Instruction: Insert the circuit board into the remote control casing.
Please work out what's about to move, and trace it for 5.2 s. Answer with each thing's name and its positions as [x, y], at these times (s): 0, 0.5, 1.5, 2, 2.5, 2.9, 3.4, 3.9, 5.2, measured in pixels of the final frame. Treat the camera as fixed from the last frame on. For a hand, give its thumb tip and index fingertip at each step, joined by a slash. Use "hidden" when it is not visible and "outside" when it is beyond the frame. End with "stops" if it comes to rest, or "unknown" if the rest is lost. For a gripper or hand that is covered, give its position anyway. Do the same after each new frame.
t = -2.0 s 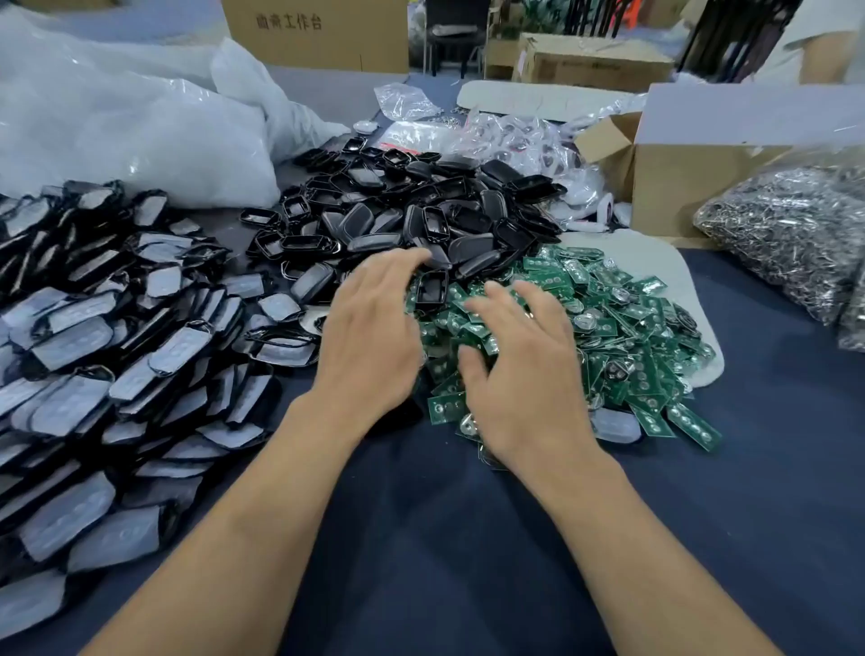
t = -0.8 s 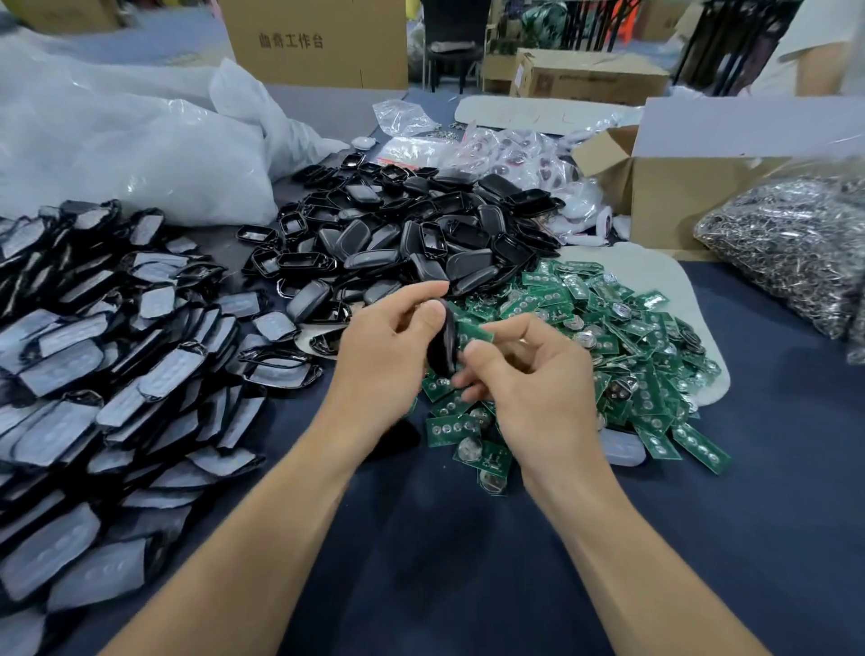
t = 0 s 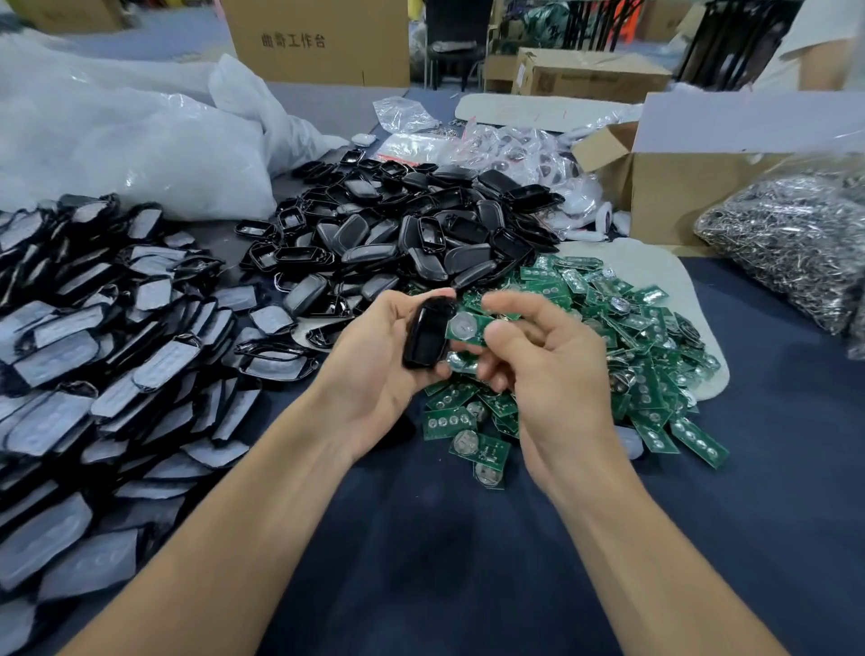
black remote casing half: [427, 333] [440, 340] [469, 325] [472, 351] [468, 348] [445, 325] [472, 332] [478, 336] [473, 344]
green circuit board: [477, 329] [493, 322] [484, 342] [486, 314] [472, 319] [499, 332] [482, 343] [477, 344] [484, 360]
left hand: [419, 310]/[458, 303] [444, 338]/[468, 311] [471, 344]/[492, 319] [443, 322]/[473, 314] [466, 334]/[477, 312] [443, 332]/[434, 275] [464, 330]/[482, 306] [481, 345]/[483, 313] [473, 362]/[495, 320]
right hand: [487, 330]/[483, 306] [505, 322]/[504, 306] [496, 319]/[499, 308] [515, 313]/[512, 325] [502, 317]/[500, 331] [505, 326]/[508, 318] [490, 325]/[499, 321] [486, 321]/[502, 337] [488, 336]/[496, 359]

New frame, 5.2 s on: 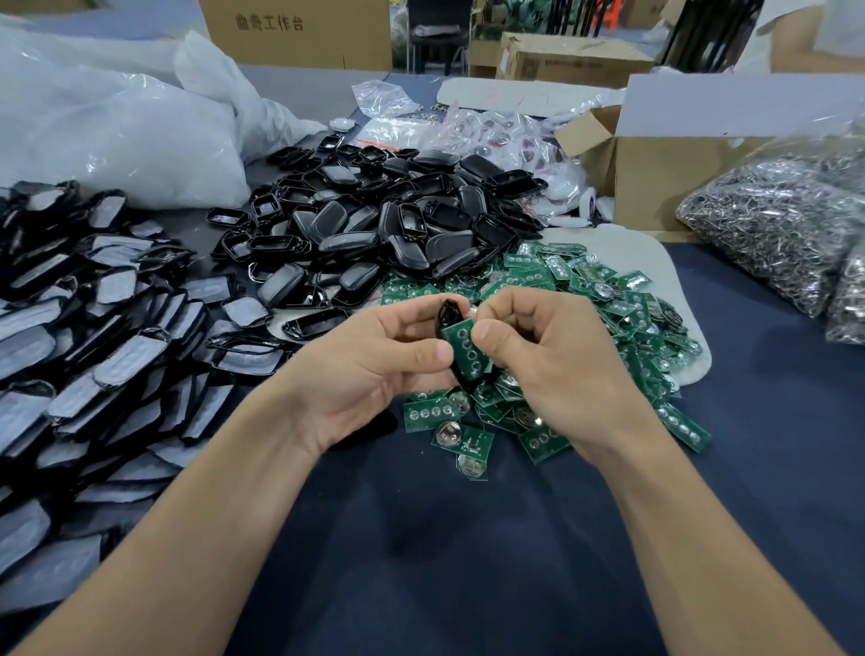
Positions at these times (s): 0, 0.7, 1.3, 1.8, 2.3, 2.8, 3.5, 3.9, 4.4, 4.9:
black remote casing half: [454, 334] [460, 339] [457, 331] [453, 337] [438, 308] [463, 328] [472, 323] [462, 317] [475, 308] [470, 325]
green circuit board: [466, 350] [470, 343] [466, 336] [461, 348] [443, 312] [464, 331] [475, 325] [470, 320] [485, 319] [477, 331]
left hand: [454, 352]/[477, 308] [461, 355]/[479, 302] [458, 340]/[476, 300] [448, 324]/[465, 295] [427, 308]/[440, 284] [461, 353]/[478, 325] [471, 346]/[484, 329] [474, 338]/[483, 328] [472, 353]/[486, 314] [470, 364]/[490, 331]
right hand: [470, 325]/[478, 349] [480, 319]/[485, 345] [478, 306]/[485, 337] [468, 312]/[471, 330] [460, 336]/[459, 322] [483, 317]/[481, 300] [494, 310]/[496, 285] [481, 314]/[492, 280] [504, 301]/[514, 296] [497, 312]/[503, 317]

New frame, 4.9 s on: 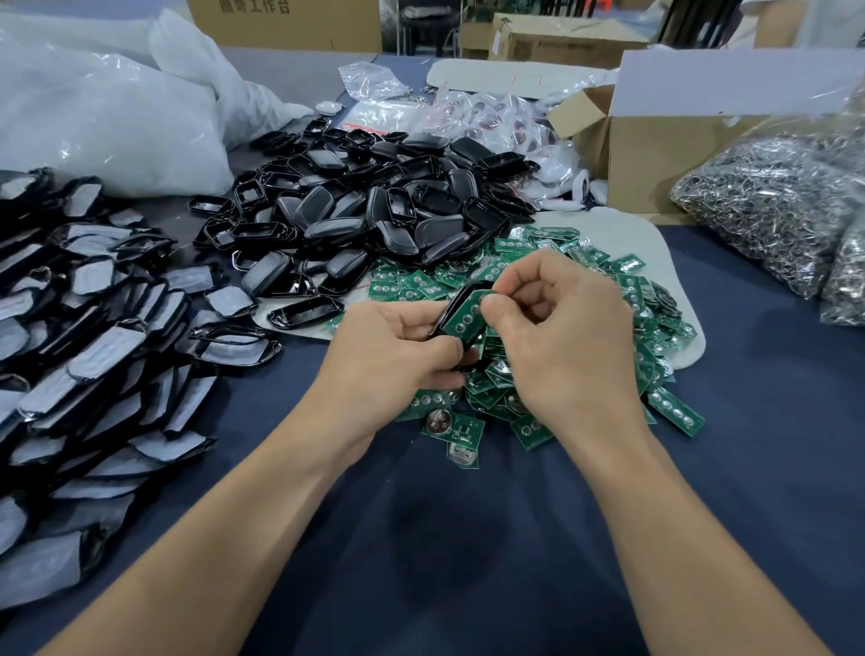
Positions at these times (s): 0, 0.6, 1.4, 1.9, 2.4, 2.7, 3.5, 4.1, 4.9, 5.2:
black remote casing half: [459, 311] [460, 310] [326, 263] [165, 238] [160, 238] [161, 237] [157, 236] [166, 239] [196, 248] [315, 283]
green circuit board: [466, 318] [462, 316] [326, 251] [163, 226] [158, 225] [159, 224] [155, 224] [166, 226] [195, 231] [320, 270]
black remote front cover: hidden hidden hidden hidden [269, 353] [310, 397] [302, 398] [311, 407] [306, 349] [400, 333]
translucent rubber button pad: [232, 349] [232, 349] [232, 349] [232, 349] [232, 349] [232, 349] [237, 388] [254, 404] hidden hidden
left hand: [460, 351]/[480, 317] [451, 335]/[477, 315] [347, 279]/[353, 273] [190, 250]/[199, 236] [191, 252]/[198, 237] [190, 249]/[199, 237] [189, 250]/[199, 236] [201, 253]/[208, 238] [219, 254]/[230, 239] [330, 292]/[344, 288]
right hand: [487, 297]/[493, 302] [470, 296]/[475, 295] [399, 336]/[391, 344] [248, 358]/[236, 332] [326, 369]/[268, 345] [362, 383]/[325, 392] [302, 362]/[282, 371] [338, 378]/[318, 391] [328, 339]/[292, 347] [409, 322]/[392, 298]

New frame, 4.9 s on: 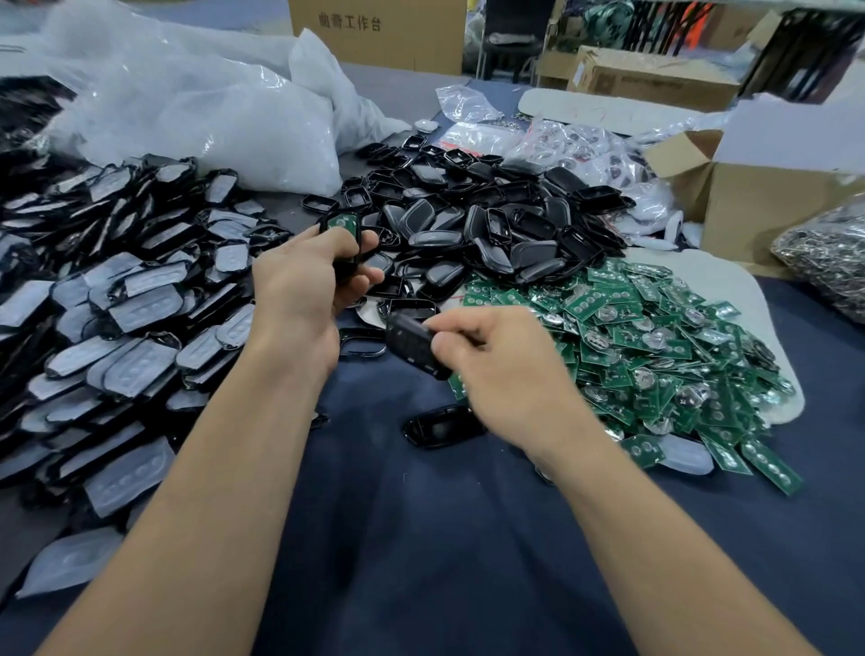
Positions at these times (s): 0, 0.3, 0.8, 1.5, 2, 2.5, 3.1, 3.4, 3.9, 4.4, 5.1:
black remote casing half: [343, 243] [442, 288] [512, 322] [524, 317] [523, 311] [507, 334] [505, 391] stops
green circuit board: [345, 229] [448, 277] [518, 311] [530, 308] [527, 304] [511, 333] [509, 389] stops
black remote front cover: [418, 346] [511, 344] [544, 343] [563, 332] [567, 332] [601, 300] [590, 299] [548, 308] [541, 321] [548, 322] [551, 348]
translucent rubber button pad: hidden hidden hidden hidden hidden hidden hidden [548, 308] [546, 321] [552, 322] [550, 340]
left hand: [351, 251]/[363, 239] [440, 298]/[455, 295] [515, 336]/[519, 334] [532, 328]/[543, 305] [530, 330]/[540, 302] [513, 354]/[516, 339] [531, 315]/[532, 298] [520, 299]/[544, 301] [506, 287]/[547, 296] [519, 322]/[542, 327] [521, 337]/[540, 352]
right hand: [440, 341]/[409, 343] [521, 335]/[512, 312] [566, 333]/[582, 317] [561, 340]/[565, 339] [568, 343]/[570, 334] [596, 307]/[598, 289] [596, 308]/[585, 290] [574, 324]/[562, 297] [572, 324]/[567, 320] [580, 321]/[574, 317] [573, 340]/[564, 292]

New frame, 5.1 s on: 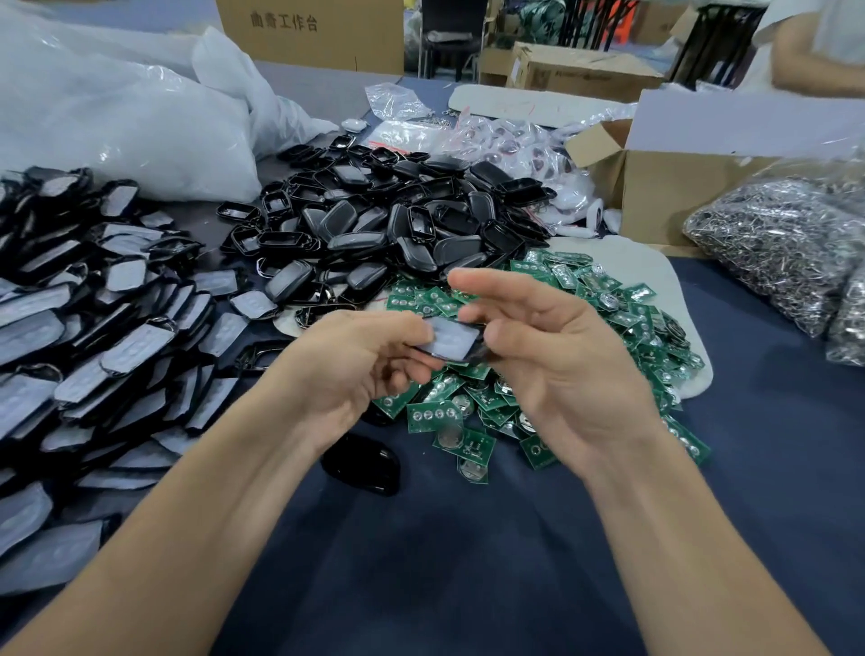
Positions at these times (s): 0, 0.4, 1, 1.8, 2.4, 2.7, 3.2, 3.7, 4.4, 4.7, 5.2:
black remote casing half: [392, 402] [392, 402] [397, 394] [429, 336] [433, 329] [431, 333] [417, 339] [442, 327] [414, 343] [416, 343] [417, 310]
green circuit board: [396, 399] [396, 399] [399, 395] [430, 336] [434, 329] [432, 332] [417, 338] [444, 327] [413, 351] [417, 344] [416, 303]
black remote front cover: [457, 346] [466, 354] [494, 309] [492, 310] [508, 301] [505, 304] [501, 307] [487, 308] [450, 332] [450, 332] [474, 316]
translucent rubber button pad: [450, 339] [456, 345] hidden hidden hidden hidden hidden hidden hidden hidden [471, 304]
left hand: [432, 337]/[445, 352] [440, 345]/[447, 368] [419, 372]/[382, 369] [439, 339]/[447, 330] [428, 335]/[438, 330] [437, 321]/[445, 332] [420, 326]/[412, 339] [439, 323]/[450, 315] [434, 329]/[435, 330] [436, 324]/[435, 323] [413, 295]/[442, 297]
right hand: [474, 337]/[458, 289] [445, 363]/[453, 336] [482, 324]/[487, 310] [490, 323]/[494, 319] [511, 315]/[488, 308] [506, 316]/[489, 309] [504, 321]/[485, 311] [478, 319]/[484, 320] [456, 364]/[461, 305] [450, 356]/[453, 334] [483, 321]/[456, 305]

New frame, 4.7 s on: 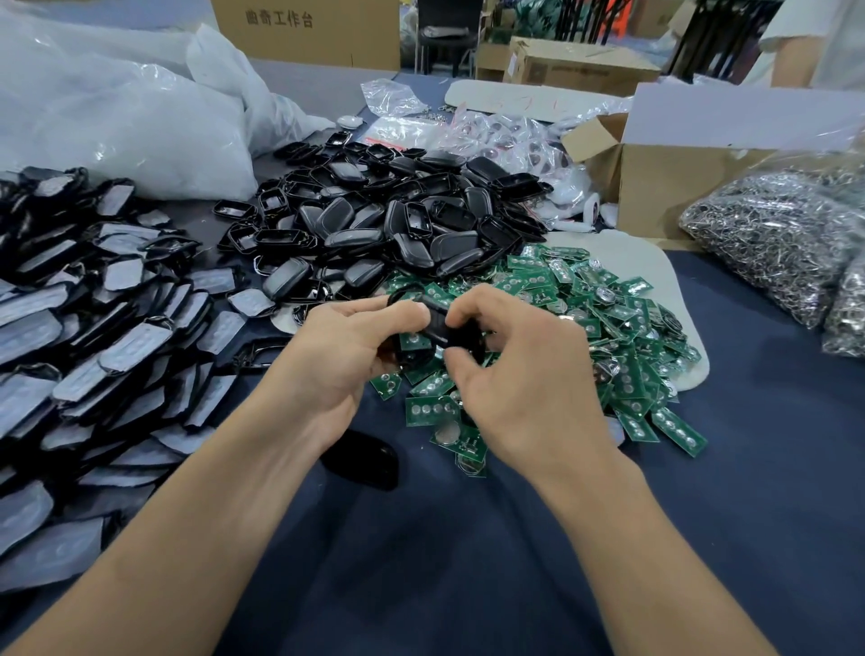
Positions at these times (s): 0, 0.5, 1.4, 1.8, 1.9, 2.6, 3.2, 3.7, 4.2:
black remote casing half: [412, 338] [413, 305] [442, 324] [394, 359] [387, 402] stops
green circuit board: [414, 339] [412, 298] [440, 324] [391, 361] [388, 398] stops
black remote front cover: [447, 327] [471, 312] [462, 332] [484, 322] [483, 335] [444, 335] [440, 324] [445, 335] [449, 335]
translucent rubber button pad: hidden [468, 300] [462, 328] [484, 322] [476, 326] [441, 338] [437, 323] [445, 334] [449, 334]
left hand: [434, 320]/[433, 319] [410, 291]/[439, 293] [442, 324]/[455, 334] [406, 348]/[397, 340] [408, 357]/[406, 345] [436, 332]/[439, 321] [433, 322]/[432, 303] [446, 335]/[455, 310] [439, 327]/[448, 308]
right hand: [447, 352]/[450, 330] [480, 316]/[453, 301] [450, 343]/[443, 315] [482, 342]/[474, 316] [474, 345]/[465, 328] [450, 361]/[459, 327] [451, 338]/[464, 322] [466, 331]/[467, 321] [469, 341]/[469, 325]

